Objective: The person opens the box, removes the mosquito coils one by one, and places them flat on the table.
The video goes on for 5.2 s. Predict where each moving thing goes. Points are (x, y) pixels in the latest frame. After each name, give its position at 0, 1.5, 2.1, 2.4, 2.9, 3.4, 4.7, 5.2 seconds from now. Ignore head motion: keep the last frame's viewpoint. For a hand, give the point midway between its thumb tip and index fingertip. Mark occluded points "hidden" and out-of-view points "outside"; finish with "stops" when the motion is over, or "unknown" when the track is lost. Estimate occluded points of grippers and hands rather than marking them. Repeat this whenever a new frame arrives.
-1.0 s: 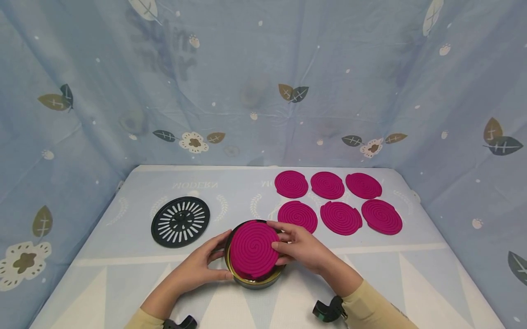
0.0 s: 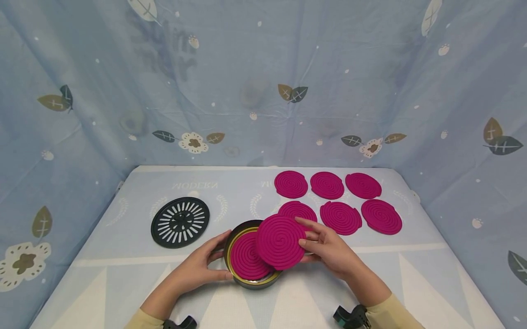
magenta spiral mosquito coil: (281, 242) (319, 241) (315, 256) (314, 260) (312, 263) (312, 264) (309, 269) (309, 269)
right hand: (295, 231) (336, 235) (329, 245) (328, 248) (326, 251) (327, 253) (335, 253) (334, 252)

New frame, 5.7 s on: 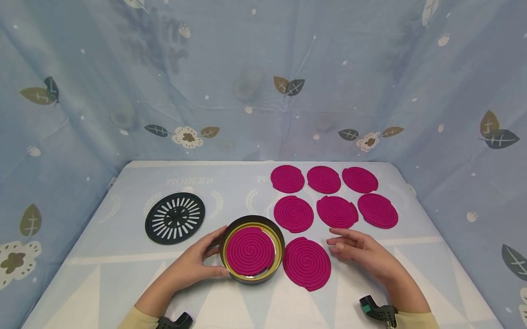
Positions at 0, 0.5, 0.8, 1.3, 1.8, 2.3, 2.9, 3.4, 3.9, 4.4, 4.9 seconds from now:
right hand: (331, 240) (308, 227) (286, 225) (264, 230) (244, 239) (241, 241) (243, 234) (247, 227) (251, 225) (256, 231) (256, 238)

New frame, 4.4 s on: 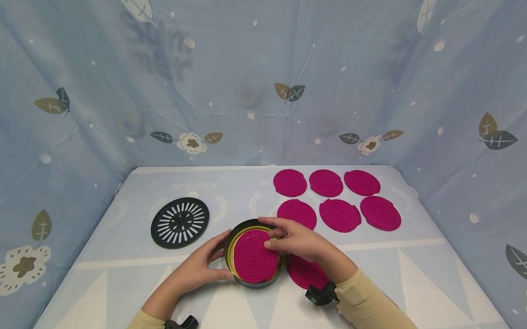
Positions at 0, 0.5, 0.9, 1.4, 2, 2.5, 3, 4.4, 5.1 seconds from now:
magenta spiral mosquito coil: (256, 256) (256, 256) (256, 255) (257, 250) (267, 242) (276, 240) (289, 239) (322, 244) (334, 244)
right hand: (259, 234) (259, 241) (260, 240) (264, 235) (277, 229) (287, 226) (300, 227) (336, 235) (348, 236)

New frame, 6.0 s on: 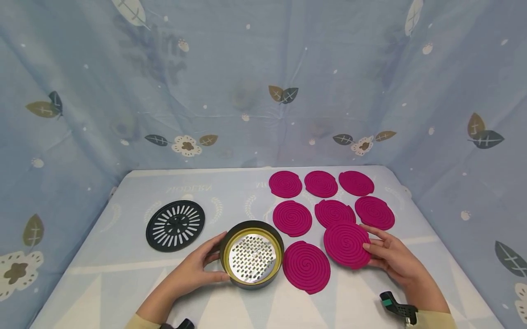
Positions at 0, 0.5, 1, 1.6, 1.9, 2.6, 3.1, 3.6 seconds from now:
magenta spiral mosquito coil: (348, 245) (358, 249) (356, 255) stops
right hand: (361, 237) (371, 241) (368, 245) (378, 243) stops

